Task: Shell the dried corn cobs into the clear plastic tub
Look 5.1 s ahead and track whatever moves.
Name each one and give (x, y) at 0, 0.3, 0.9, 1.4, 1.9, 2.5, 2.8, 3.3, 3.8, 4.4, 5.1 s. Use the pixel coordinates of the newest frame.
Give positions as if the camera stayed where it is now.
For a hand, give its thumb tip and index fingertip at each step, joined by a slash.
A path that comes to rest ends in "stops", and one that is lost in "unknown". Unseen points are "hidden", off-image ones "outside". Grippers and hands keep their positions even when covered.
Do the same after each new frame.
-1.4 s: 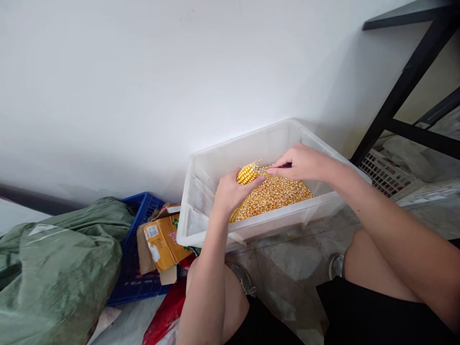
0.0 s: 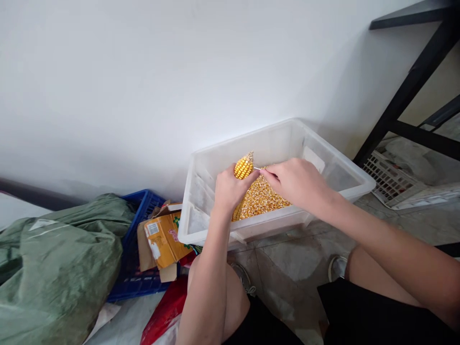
dried yellow corn cob: (242, 172) (246, 175) (249, 176) (245, 174) (247, 174) (247, 175) (246, 174) (240, 172) (228, 177) (224, 172) (225, 171)
red-handled screwdriver: (266, 170) (269, 171) (285, 164) (279, 159) (279, 153) (261, 164) (262, 166) (264, 161) (259, 167) (258, 167) (252, 169)
left hand: (257, 172)/(244, 178) (262, 178)/(248, 180) (264, 177)/(252, 184) (258, 173)/(247, 182) (263, 179)/(248, 179) (259, 184)/(250, 177) (258, 180)/(247, 176) (254, 172)/(243, 168) (204, 163)/(208, 165) (201, 156)/(208, 154) (215, 156)/(233, 158)
right hand: (264, 172)/(273, 184) (266, 173)/(278, 181) (280, 172)/(289, 176) (274, 164)/(288, 171) (271, 162)/(276, 166) (257, 176)/(265, 175) (261, 173)/(270, 175) (255, 170)/(258, 173) (249, 189)/(261, 176) (244, 196)/(259, 176) (241, 179)/(254, 181)

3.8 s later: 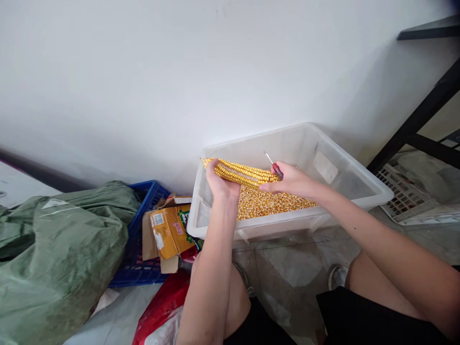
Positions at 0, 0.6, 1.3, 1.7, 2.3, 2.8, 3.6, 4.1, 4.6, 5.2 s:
dried yellow corn cob: (242, 174) (240, 168) (240, 167) (240, 167) (240, 167) (239, 167) (241, 166) (247, 162) (245, 164) (240, 173)
red-handled screwdriver: (274, 167) (274, 166) (269, 167) (277, 177) (278, 185) (277, 185) (279, 185) (281, 190) (269, 192) (278, 184)
left hand: (220, 158)/(223, 161) (220, 150)/(224, 149) (233, 152)/(248, 156) unknown
right hand: (262, 188)/(275, 176) (259, 194)/(274, 176) (258, 177)/(269, 180) (274, 179)/(275, 188) (276, 184)/(290, 198) (276, 185)/(289, 198) (275, 185)/(291, 199) (276, 188)/(290, 201) (273, 192)/(279, 202) (275, 185)/(290, 197)

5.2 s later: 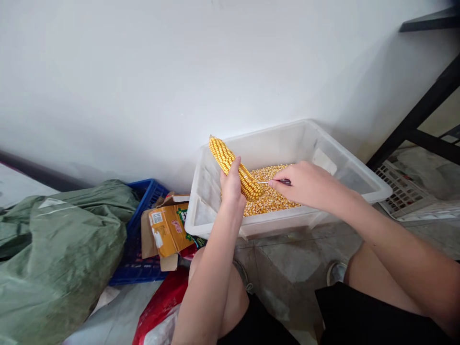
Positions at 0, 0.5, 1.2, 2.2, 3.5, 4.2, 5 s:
dried yellow corn cob: (237, 171) (240, 167) (242, 162) (242, 162) (240, 164) (242, 164) (243, 167)
red-handled screwdriver: (275, 181) (277, 187) (270, 193) (269, 196) (283, 186) stops
left hand: (241, 155)/(236, 163) (246, 154)/(240, 161) (252, 156)/(247, 162) (253, 158)/(247, 162) (249, 156)/(244, 162) (250, 157)/(247, 163) (250, 156)/(249, 163)
right hand: (273, 182)/(288, 195) (276, 187)/(291, 199) (275, 191)/(286, 202) (276, 195)/(284, 207) (278, 190)/(300, 199) (277, 191)/(301, 196) (279, 191)/(303, 196)

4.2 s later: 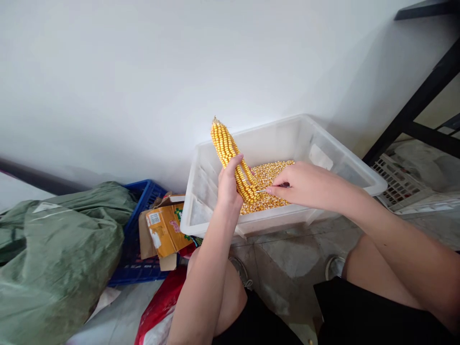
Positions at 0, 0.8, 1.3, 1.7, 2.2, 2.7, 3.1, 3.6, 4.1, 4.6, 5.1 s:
dried yellow corn cob: (235, 163) (236, 165) (237, 163) (235, 163) (230, 172) (229, 172) (229, 171) (229, 170) (225, 165) (226, 165) (226, 173)
red-handled screwdriver: (274, 188) (276, 185) (269, 193) (261, 195) (261, 188) (265, 179) (269, 181) (271, 184) (260, 188) stops
left hand: (242, 155)/(241, 161) (242, 154)/(242, 161) (247, 157)/(244, 162) (245, 157)/(241, 162) (236, 155)/(232, 163) (235, 157)/(228, 162) (234, 157)/(229, 163) (234, 157)/(230, 162) (234, 158)/(229, 161) (235, 159)/(228, 162) (233, 160)/(226, 164)
right hand: (270, 189)/(294, 193) (272, 189)/(296, 193) (270, 192)/(284, 202) (265, 193)/(277, 204) (259, 186)/(273, 198) (262, 179)/(276, 192) (266, 183)/(286, 192) (268, 185)/(284, 196) (265, 188)/(275, 197) (263, 191)/(269, 199) (259, 188)/(270, 194)

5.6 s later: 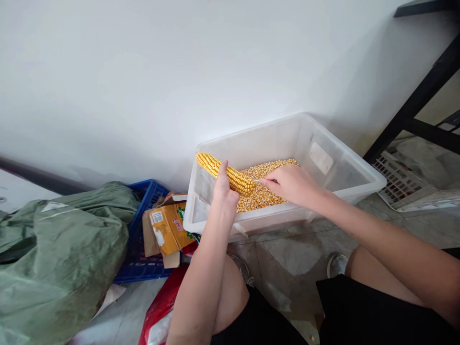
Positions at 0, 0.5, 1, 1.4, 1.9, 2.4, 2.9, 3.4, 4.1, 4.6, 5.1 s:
dried yellow corn cob: (226, 175) (231, 170) (228, 171) (227, 174) (231, 171) (238, 172) (230, 173) (236, 168) stops
red-handled screwdriver: (265, 180) (267, 186) (262, 186) (266, 184) (275, 176) (261, 184) (274, 171) (259, 175) (270, 159) (261, 172) (261, 176)
left hand: (230, 160)/(231, 166) (238, 158)/(232, 163) (232, 157)/(230, 163) (226, 156)/(230, 162) (235, 158)/(232, 162) (241, 158)/(243, 162) (231, 157)/(232, 161) (239, 158)/(241, 159) (242, 164)/(242, 164) (247, 166)/(247, 165) (242, 164)/(241, 163)
right hand: (261, 180)/(276, 192) (265, 185)/(281, 193) (261, 186)/(272, 193) (261, 183)/(275, 195) (270, 179)/(285, 187) (260, 189)/(258, 191) (265, 175)/(270, 180) (247, 188)/(257, 185) (258, 174)/(255, 167) (251, 187)/(252, 184) (251, 182)/(254, 185)

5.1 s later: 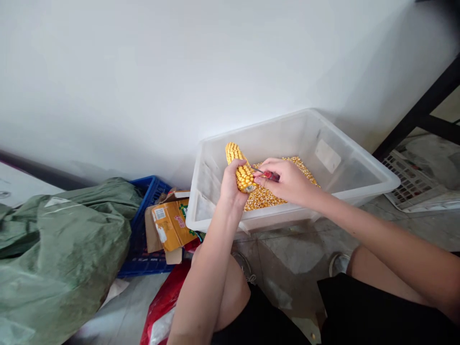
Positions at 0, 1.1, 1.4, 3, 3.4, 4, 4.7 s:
dried yellow corn cob: (241, 169) (229, 170) (225, 170) (240, 166) (247, 162) (239, 165) (254, 156)
red-handled screwdriver: (266, 173) (270, 182) (259, 185) (280, 143) (275, 138) (279, 163) (283, 198)
right hand: (256, 180)/(259, 183) (268, 183)/(282, 194) (265, 185)/(268, 193) (271, 151)/(272, 154) (269, 140)/(265, 149) (281, 171)/(277, 171) (257, 138)/(253, 145)

